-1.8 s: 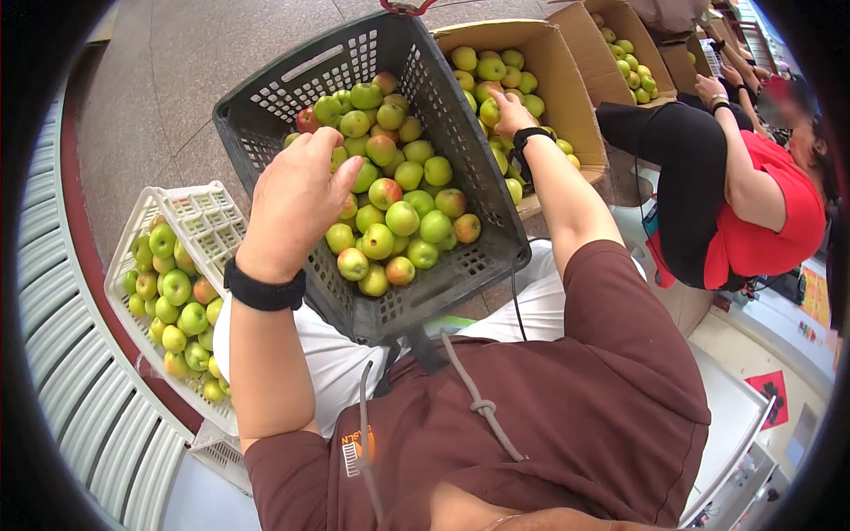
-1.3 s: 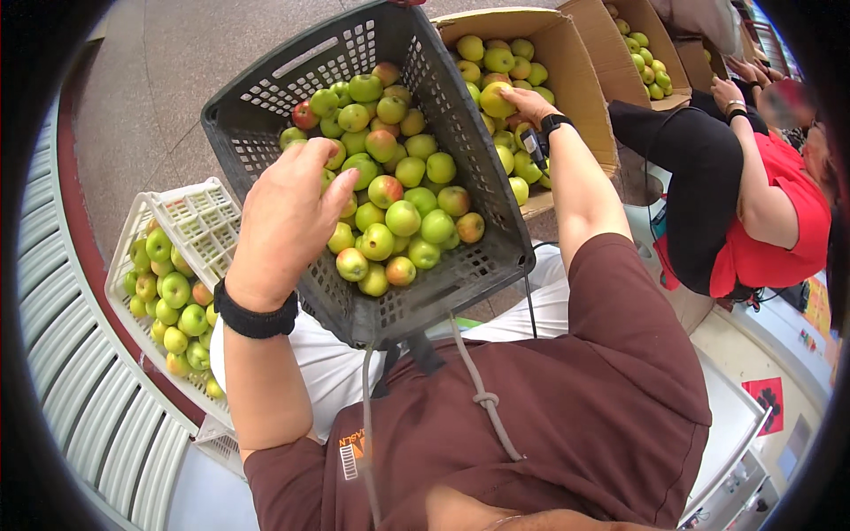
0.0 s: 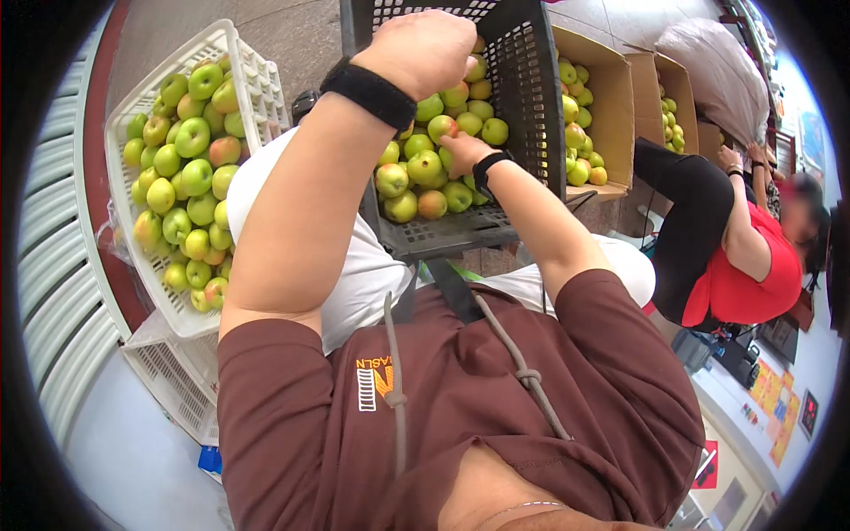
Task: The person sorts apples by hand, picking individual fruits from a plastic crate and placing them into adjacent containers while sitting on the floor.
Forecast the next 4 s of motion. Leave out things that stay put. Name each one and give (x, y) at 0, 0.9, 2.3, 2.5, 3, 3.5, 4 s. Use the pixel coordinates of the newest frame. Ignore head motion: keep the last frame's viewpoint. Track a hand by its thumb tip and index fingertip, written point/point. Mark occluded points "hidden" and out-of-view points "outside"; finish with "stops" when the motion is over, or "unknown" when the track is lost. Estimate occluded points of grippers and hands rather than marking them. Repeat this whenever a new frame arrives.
green apple with a blush: (442, 129) (515, 124) hidden hidden hidden hidden hidden
left hand: (474, 55)/(450, 41) (532, 87)/(522, 83) (473, 84)/(463, 72) (447, 111)/(435, 108) (436, 161)/(425, 149) (443, 146)/(436, 142) (474, 100)/(503, 108)
right hand: (453, 168)/(444, 141) (551, 86)/(510, 83) (778, 347)/(797, 321) (602, 302)/(612, 273) (483, 208)/(476, 194) (478, 184)/(470, 177) (495, 176)/(506, 125)

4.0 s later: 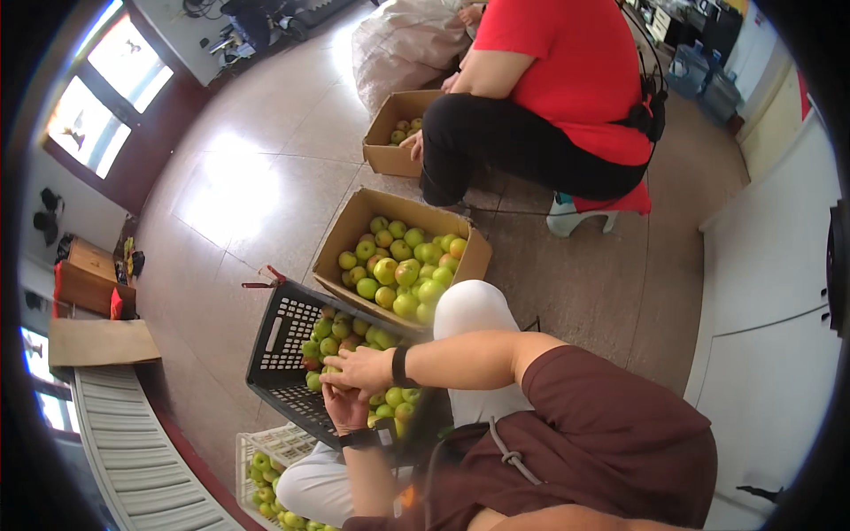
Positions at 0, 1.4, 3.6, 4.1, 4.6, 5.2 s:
pale green apple: (332, 374) (426, 272) hidden hidden hidden hidden
left hand: (322, 375)/(334, 359) (363, 401)/(367, 403) (321, 404)/(336, 395) (329, 405)/(344, 396) (337, 385)/(350, 377) (337, 390)/(345, 382)
right hand: (362, 393)/(328, 376) (400, 276)/(415, 265) unknown

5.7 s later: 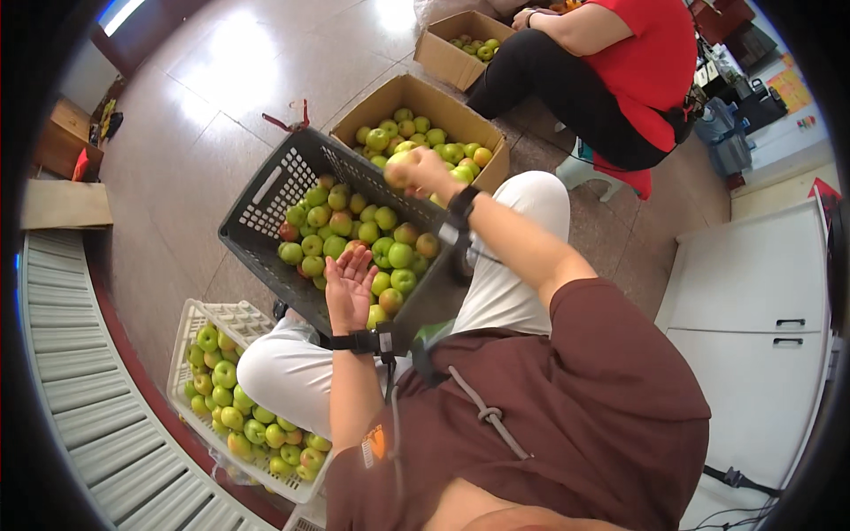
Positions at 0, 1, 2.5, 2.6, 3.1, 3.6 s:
pale yellow-green apple: (400, 169) (375, 155) stops
yellow apple with red blush: hidden hidden (361, 249) (360, 250) (333, 233) (307, 191)
left hand: (326, 255)/(351, 246) (320, 260)/(333, 262) (188, 248)/(195, 240) (193, 242)/(199, 234) (278, 212)/(264, 198) (316, 188)/(298, 181)
right hand: (389, 165)/(398, 165) (351, 181)/(347, 179) (364, 256)/(363, 236) (363, 257)/(360, 237) (328, 215)/(334, 233) (311, 166)/(304, 200)

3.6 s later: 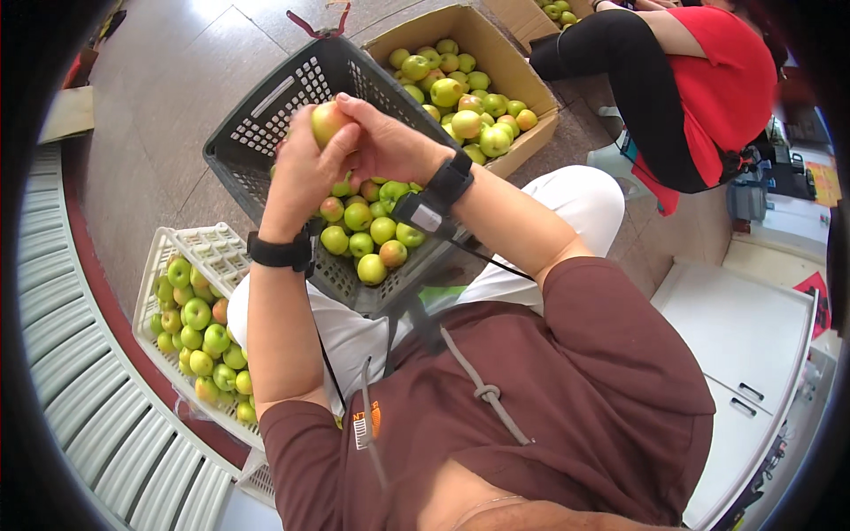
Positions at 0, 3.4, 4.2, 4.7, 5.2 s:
dark plastic crate: (339, 179) (339, 179) (347, 167) (352, 166) (355, 175)
yellow apple with red blush: (332, 123) hidden (468, 124) stops
light green apple: hidden hidden hidden (398, 187) (444, 92)
left hand: (347, 125)/(322, 109) (243, 134)/(253, 129) (421, 220)/(414, 199) (384, 170)/(392, 172) (452, 80)/(444, 78)
right hand: (344, 93)/(324, 133) (378, 133)/(374, 126) (446, 195)/(442, 192) (444, 184)/(440, 178) (438, 182)/(432, 175)

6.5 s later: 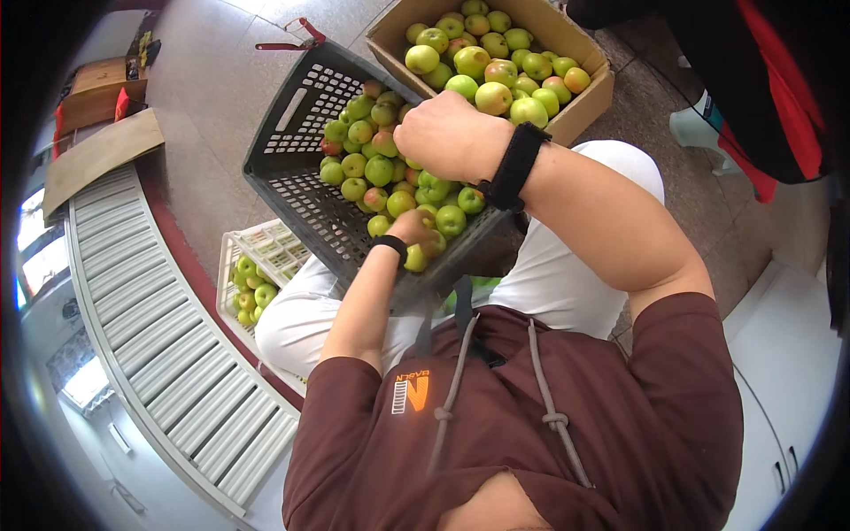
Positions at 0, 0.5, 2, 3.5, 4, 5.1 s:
large green apple: hidden hidden (383, 176) (539, 81) (532, 79) hidden
yellowish apple: hidden hidden (398, 222) (404, 223) (406, 215) (565, 70)
left hand: (433, 232)/(429, 217) (453, 235)/(441, 233) (361, 184)/(400, 171) (379, 203)/(402, 196) (378, 202)/(402, 192) (364, 202)/(384, 199)
right hand: (429, 146)/(429, 143) (420, 151)/(423, 148) (414, 175)/(385, 150) (532, 69)/(534, 48) (515, 52)/(518, 36) (534, 65)/(544, 59)

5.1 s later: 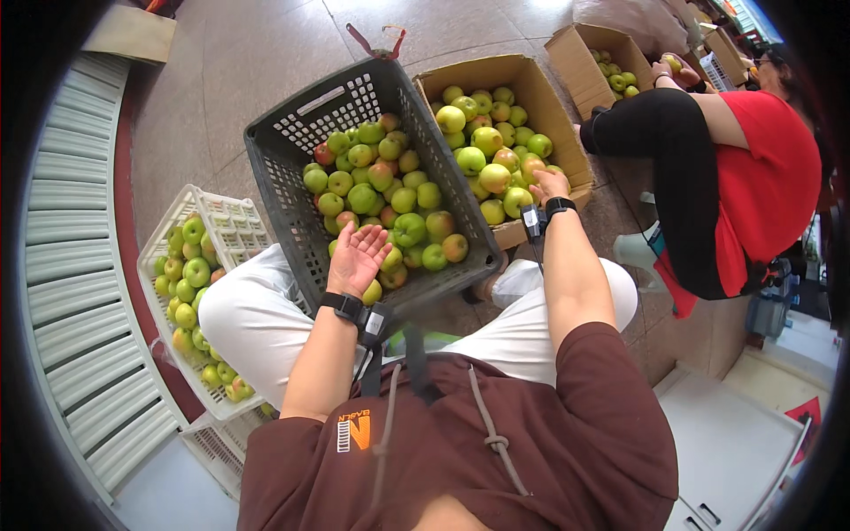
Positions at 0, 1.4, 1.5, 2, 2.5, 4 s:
left hand: (350, 219)/(368, 224) (335, 165)/(335, 166) (353, 164)/(348, 162) (393, 193)/(371, 169) (396, 188)/(370, 175) (295, 174)/(334, 166)
right hand: (531, 164)/(540, 162) (452, 176)/(464, 184) (451, 175)/(463, 184) (452, 180)/(459, 188) (451, 182)/(459, 188) (386, 181)/(397, 151)

